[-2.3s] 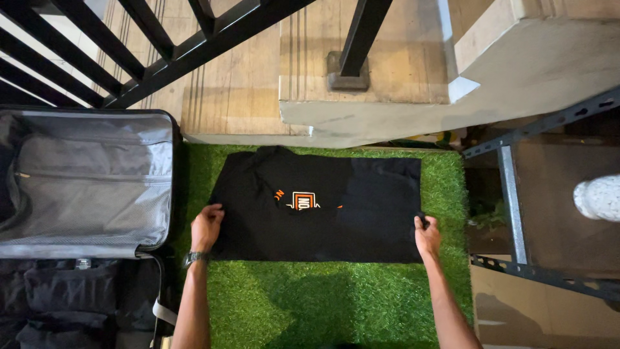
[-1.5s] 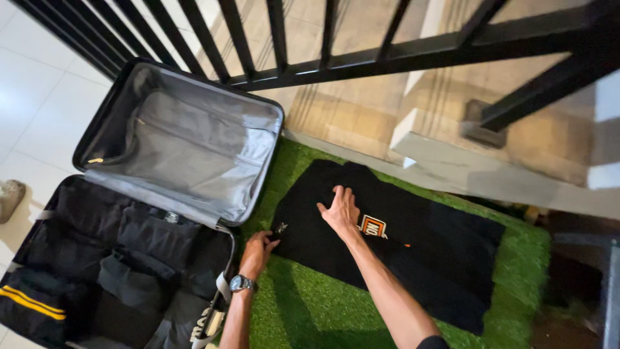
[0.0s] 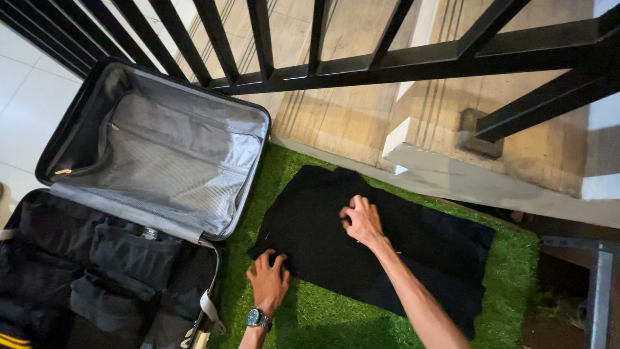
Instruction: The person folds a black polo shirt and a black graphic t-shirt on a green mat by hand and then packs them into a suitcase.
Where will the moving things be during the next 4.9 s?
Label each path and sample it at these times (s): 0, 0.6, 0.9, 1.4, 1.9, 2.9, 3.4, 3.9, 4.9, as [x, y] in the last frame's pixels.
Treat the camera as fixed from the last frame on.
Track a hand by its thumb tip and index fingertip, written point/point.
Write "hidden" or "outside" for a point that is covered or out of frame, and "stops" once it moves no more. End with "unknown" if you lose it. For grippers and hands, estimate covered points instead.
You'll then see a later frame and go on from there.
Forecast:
left hand: [285, 272]/[283, 257] [344, 186]/[344, 175] [347, 183]/[342, 175] [324, 206]/[323, 203] [304, 245]/[298, 242] [300, 261]/[296, 268] [299, 249]/[299, 252] [297, 254]/[299, 257] [296, 256]/[293, 249]
right hand: [347, 218]/[347, 213] [366, 212]/[371, 215] [371, 214]/[378, 210] [369, 229]/[372, 224] [347, 260]/[353, 262] [350, 272]/[348, 273] [356, 258]/[353, 260] [343, 257]/[345, 256] [348, 267]/[355, 262]

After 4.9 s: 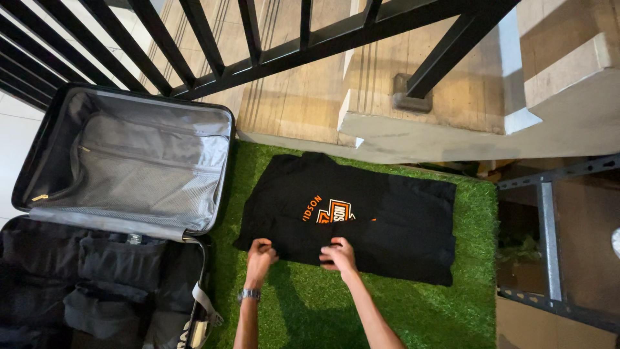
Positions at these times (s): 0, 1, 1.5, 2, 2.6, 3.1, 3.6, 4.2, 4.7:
black graphic t-shirt with orange logo: [346, 219] [346, 218] [345, 214] [351, 226] [343, 254] [344, 259] stops
left hand: [272, 246]/[269, 240] [242, 250]/[235, 252] [268, 236]/[257, 240] [260, 256]/[250, 242] [240, 280]/[226, 284] [240, 279]/[229, 273] [279, 200]/[269, 191] [274, 196]/[267, 181] [280, 192]/[267, 188]
right hand: [323, 247]/[329, 242] [439, 277]/[446, 287] [437, 265]/[432, 264] [455, 282]/[446, 278] [443, 315]/[448, 310] [448, 299]/[457, 293] [437, 228]/[439, 215] [434, 222]/[437, 219] [438, 224]/[438, 221]

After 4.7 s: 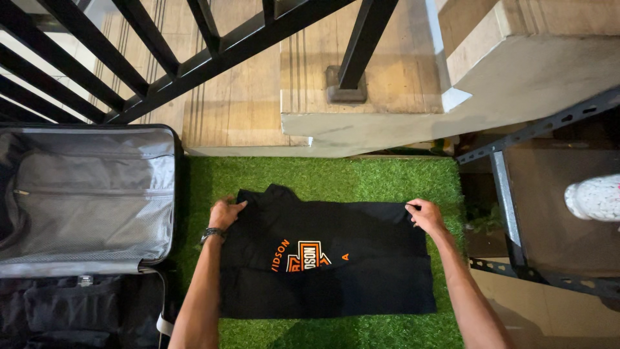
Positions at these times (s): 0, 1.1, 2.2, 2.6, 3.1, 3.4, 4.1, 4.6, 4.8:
black graphic t-shirt with orange logo: [325, 258] [321, 275] stops
left hand: [246, 202]/[234, 200] [212, 256]/[209, 244] [222, 295]/[219, 286] [219, 250]/[209, 245] [202, 251]/[201, 245] [212, 268]/[209, 261] [236, 258]/[229, 258] [231, 283]/[228, 288] [228, 305]/[223, 301]
right hand: [407, 208]/[407, 204] [434, 259]/[433, 255] [417, 299]/[411, 289] [416, 264]/[415, 250] [425, 254]/[423, 245] [398, 296]/[394, 284] [284, 263]/[292, 252] [280, 280]/[287, 282] [285, 299]/[292, 294]

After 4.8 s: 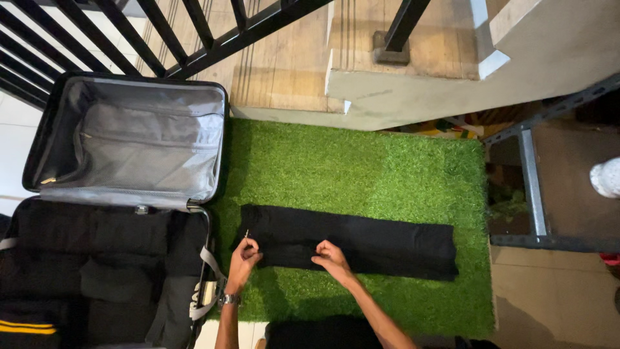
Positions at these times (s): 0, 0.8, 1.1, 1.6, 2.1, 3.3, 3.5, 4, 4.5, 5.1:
black graphic t-shirt with orange logo: [347, 242] [347, 243] [346, 245] [341, 245] [340, 245] [302, 241] [295, 240] [291, 245] [292, 243] [310, 244]
left hand: [259, 255]/[255, 251] [269, 238]/[264, 233] [274, 224]/[268, 216] [285, 257]/[284, 241] [287, 254]/[286, 241] [284, 228]/[279, 222] [266, 229]/[253, 224] [250, 235]/[240, 223] [248, 232]/[240, 225] [306, 242]/[300, 231]
right hand: [312, 256]/[319, 252] [312, 241]/[314, 237] [321, 228]/[327, 223] [409, 272]/[409, 257] [430, 248]/[447, 253] [366, 248]/[362, 243] [351, 249]/[351, 239] [338, 249]/[350, 245] [334, 244]/[338, 244] [353, 244]/[364, 237]

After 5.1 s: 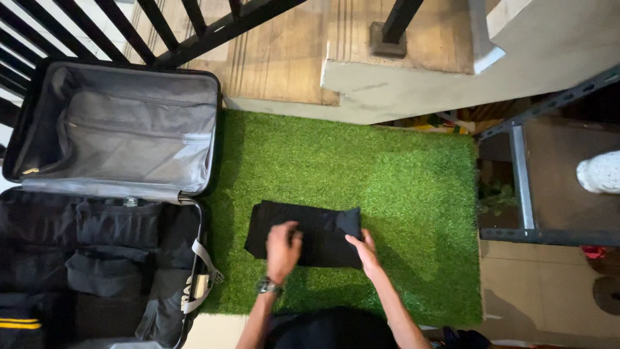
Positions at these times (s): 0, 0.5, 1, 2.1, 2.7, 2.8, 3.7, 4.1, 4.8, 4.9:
black graphic t-shirt with orange logo: [303, 235] [289, 233] [288, 233] [299, 233] [307, 231] [305, 230] [301, 238] [297, 232] [287, 308] [282, 307]
left hand: [299, 233]/[294, 221] [308, 232]/[304, 223] [297, 230]/[294, 221] [313, 235]/[309, 227] [332, 231]/[315, 216] [325, 230]/[307, 215] [287, 239]/[282, 229] [281, 253]/[286, 243] [280, 313]/[269, 299] [273, 319]/[264, 303]
right hand: [346, 236]/[357, 228] [331, 242]/[329, 237] [318, 237]/[331, 229] [322, 232]/[324, 232] [322, 233]/[337, 221] [312, 237]/[327, 217] [298, 241]/[304, 228] [308, 251]/[312, 232] [306, 305]/[305, 281] [294, 298]/[296, 260]

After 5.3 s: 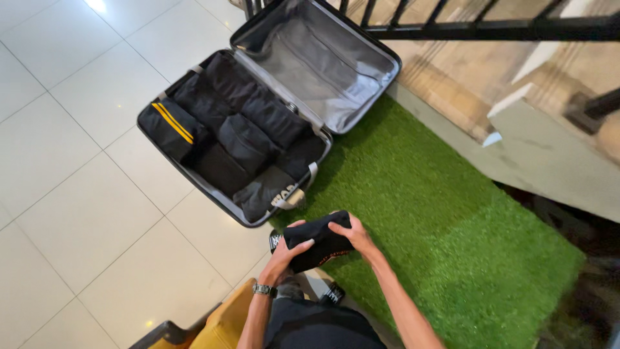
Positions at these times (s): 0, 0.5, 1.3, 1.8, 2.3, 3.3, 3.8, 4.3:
black graphic t-shirt with orange logo: [318, 240] [303, 160] [306, 160] [303, 159] [308, 139] [312, 149] stops
left hand: [311, 243]/[306, 225] [286, 149]/[292, 151] [294, 145]/[296, 156] [292, 155]/[291, 162] [305, 154]/[307, 130] [311, 160]/[313, 137] [310, 155]/[312, 130] [311, 151]/[314, 127]
right hand: [332, 225]/[332, 217] [311, 125]/[324, 132] [314, 125]/[324, 135] [312, 118]/[318, 123] [312, 144]/[325, 132] [297, 138]/[309, 127] [295, 145]/[314, 134] [298, 144]/[317, 131]

